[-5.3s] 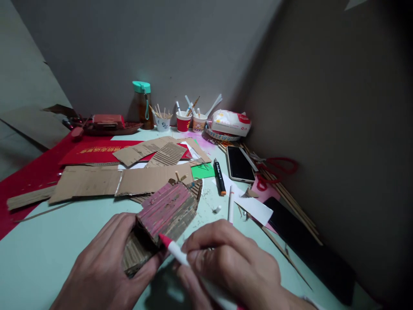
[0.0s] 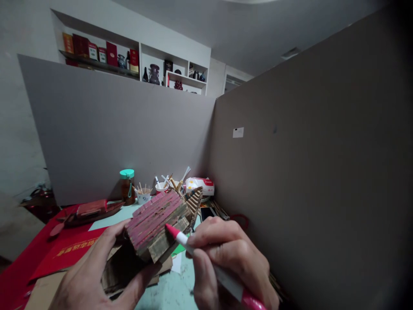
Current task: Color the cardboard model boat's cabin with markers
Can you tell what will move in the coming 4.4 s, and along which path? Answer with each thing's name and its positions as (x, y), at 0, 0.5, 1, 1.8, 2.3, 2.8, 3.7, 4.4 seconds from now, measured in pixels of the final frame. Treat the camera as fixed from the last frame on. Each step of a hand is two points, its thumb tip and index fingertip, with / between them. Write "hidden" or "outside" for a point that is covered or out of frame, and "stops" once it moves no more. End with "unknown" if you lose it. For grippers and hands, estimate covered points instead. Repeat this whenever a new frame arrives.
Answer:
pink and white marker: (214, 269) (211, 267) (211, 245) (211, 232) (212, 227) (210, 229) (206, 234) (210, 232)
right hand: (191, 247)/(190, 283) (192, 245)/(192, 274) (194, 234)/(196, 250) (195, 223)/(198, 239) (197, 219)/(202, 234) (195, 220)/(199, 235) (192, 224)/(196, 238) (194, 224)/(195, 238)

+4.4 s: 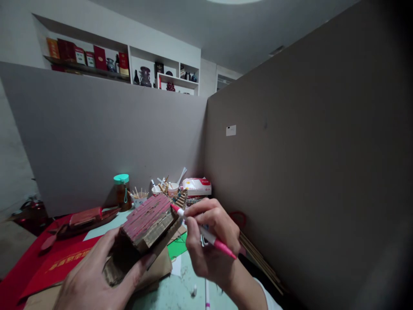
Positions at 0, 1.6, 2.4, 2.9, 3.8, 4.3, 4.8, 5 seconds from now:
pink and white marker: (204, 232) (207, 228) (191, 258) (194, 254) (176, 293) (176, 290) (187, 276) (185, 277)
left hand: (139, 249)/(131, 229) (144, 245)/(134, 227) (133, 246)/(130, 228) (137, 247)/(134, 232) (139, 248)/(136, 234) (137, 247)/(137, 235) stops
right hand: (189, 225)/(189, 239) (193, 221)/(197, 235) (180, 239)/(179, 256) (174, 246)/(172, 267) (155, 266)/(156, 287) (163, 263)/(161, 287) (165, 259)/(162, 278) (166, 262)/(158, 280)

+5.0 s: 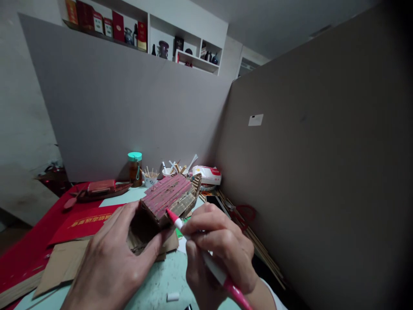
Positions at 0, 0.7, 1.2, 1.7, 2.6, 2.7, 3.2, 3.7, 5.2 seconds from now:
pink and white marker: (208, 259) (206, 263) (212, 256) (231, 242) (221, 246) (215, 259) (219, 250) (222, 237) (219, 241)
left hand: (154, 223)/(154, 212) (152, 224)/(154, 211) (151, 224)/(150, 209) (147, 218)/(149, 206) (147, 220)/(149, 208) (148, 221)/(149, 207) (149, 221)/(150, 207) (152, 220)/(148, 207) (150, 224)/(146, 204)
right hand: (186, 240)/(182, 257) (188, 241)/(186, 266) (194, 234)/(193, 252) (209, 234)/(215, 248) (204, 231)/(201, 252) (201, 231)/(199, 253) (201, 230)/(201, 252) (201, 229)/(204, 245) (206, 220)/(208, 238)

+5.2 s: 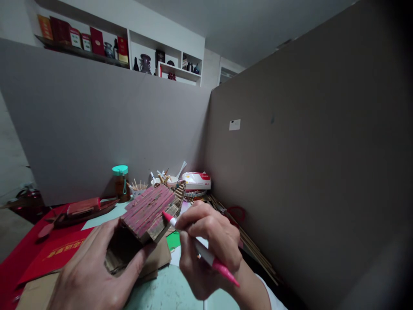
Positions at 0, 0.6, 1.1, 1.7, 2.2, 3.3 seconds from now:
pink and white marker: (200, 248) (201, 249) (202, 249) (201, 247) (205, 229) (200, 245)
right hand: (188, 229)/(188, 246) (190, 233)/(188, 253) (188, 230)/(189, 249) (188, 234)/(188, 249) (187, 220)/(191, 237) (185, 229)/(187, 244)

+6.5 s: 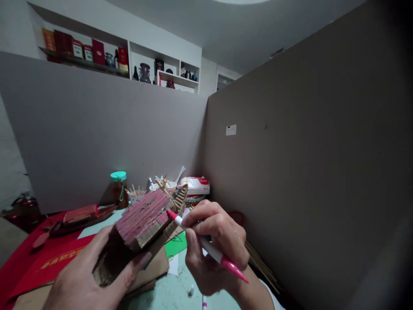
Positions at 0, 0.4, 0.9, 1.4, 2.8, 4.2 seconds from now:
pink and white marker: (206, 245) (195, 268) (196, 268) (179, 285) (190, 269) (184, 279)
right hand: (189, 231)/(187, 249) (176, 246)/(170, 269) (170, 254)/(166, 274) (165, 260)/(161, 285) (171, 253)/(165, 274) (172, 257)/(164, 283)

